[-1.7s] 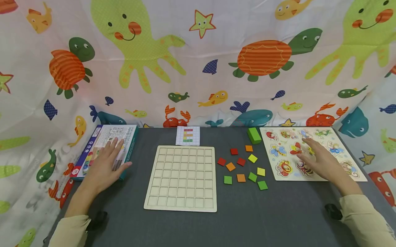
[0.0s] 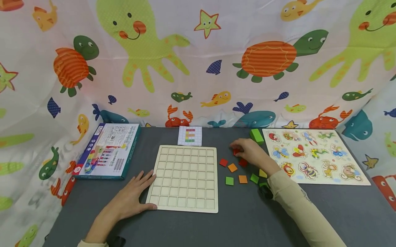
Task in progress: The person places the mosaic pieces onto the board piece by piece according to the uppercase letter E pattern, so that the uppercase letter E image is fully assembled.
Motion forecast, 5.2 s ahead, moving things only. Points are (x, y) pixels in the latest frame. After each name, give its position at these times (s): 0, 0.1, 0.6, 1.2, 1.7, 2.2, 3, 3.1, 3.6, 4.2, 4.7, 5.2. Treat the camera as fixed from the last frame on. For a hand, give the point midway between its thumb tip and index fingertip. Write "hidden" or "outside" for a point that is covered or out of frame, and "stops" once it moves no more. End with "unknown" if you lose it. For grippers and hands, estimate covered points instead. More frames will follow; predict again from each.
red square tile: (236, 152) (236, 152) (222, 149) (192, 156) (178, 158) stops
red square tile: (223, 163) (223, 163) (223, 163) (223, 163) (223, 163) (223, 163) (223, 162) (223, 162) (224, 161) (208, 156) (187, 158) (187, 158)
right hand: (233, 151) (233, 150) (218, 147) (189, 152) (176, 153) (179, 153) (221, 159) (221, 160) (222, 159) (205, 154) (186, 154) (185, 155)

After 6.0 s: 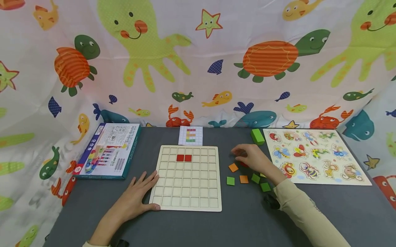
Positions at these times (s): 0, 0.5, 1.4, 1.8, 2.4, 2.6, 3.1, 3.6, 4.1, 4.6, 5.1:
red square tile: (244, 165) (243, 162) (232, 158) (209, 159) (196, 158) stops
yellow square tile: (256, 160) (256, 160) (256, 160) (256, 160) (256, 160) (256, 160) (256, 160) (256, 160) (255, 159) (256, 161) (236, 157)
right hand: (234, 155) (242, 160) (229, 156) (206, 156) (193, 154) (193, 155) (208, 151) (249, 152) (256, 157) (254, 156) (235, 153)

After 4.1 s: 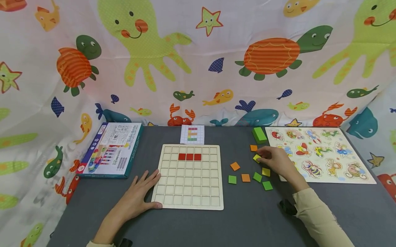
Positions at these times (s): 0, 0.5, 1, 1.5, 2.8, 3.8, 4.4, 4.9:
yellow square tile: (257, 158) (258, 160) (238, 156) (210, 160) (181, 164) stops
right hand: (258, 156) (256, 154) (237, 151) (208, 155) (179, 161) (202, 154) (250, 146) (252, 148)

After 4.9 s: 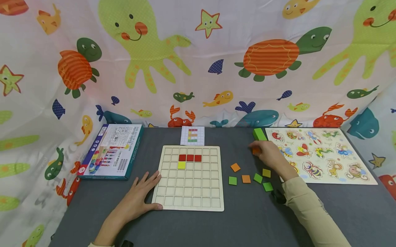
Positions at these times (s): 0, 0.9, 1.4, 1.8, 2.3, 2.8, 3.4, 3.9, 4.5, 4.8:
orange square tile: (256, 151) (243, 155) (212, 157) (187, 166) (180, 173) stops
orange square tile: (235, 167) (235, 167) (235, 167) (235, 167) (235, 167) (235, 167) (235, 167) (234, 166) (217, 165) (200, 169)
right hand: (253, 149) (240, 150) (208, 153) (185, 163) (178, 169) (182, 168) (227, 160) (232, 164) (214, 162) (198, 165)

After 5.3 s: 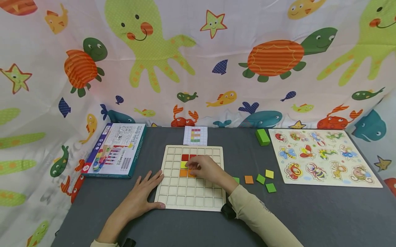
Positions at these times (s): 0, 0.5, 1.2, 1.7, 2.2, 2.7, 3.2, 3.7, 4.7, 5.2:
orange square tile: (249, 180) (249, 180) (249, 179) (249, 178) (244, 176) (244, 177) (217, 168) (200, 173) stops
right hand: (190, 169) (191, 169) (239, 172) (245, 175) (240, 169) (239, 171) (213, 165) (196, 169) (247, 163) (265, 172)

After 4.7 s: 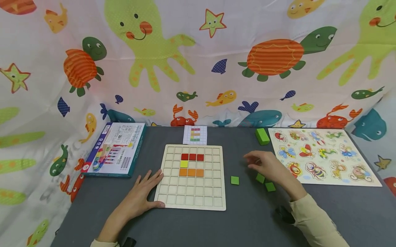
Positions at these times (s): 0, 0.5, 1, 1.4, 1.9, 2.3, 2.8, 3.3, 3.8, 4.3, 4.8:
yellow square tile: (269, 173) (269, 173) (270, 171) (255, 166) (224, 167) (199, 173) (184, 176) (182, 181) stops
right hand: (246, 162) (264, 172) (265, 166) (251, 161) (220, 163) (196, 170) (183, 173) (180, 178) (198, 170) (230, 177) (230, 178)

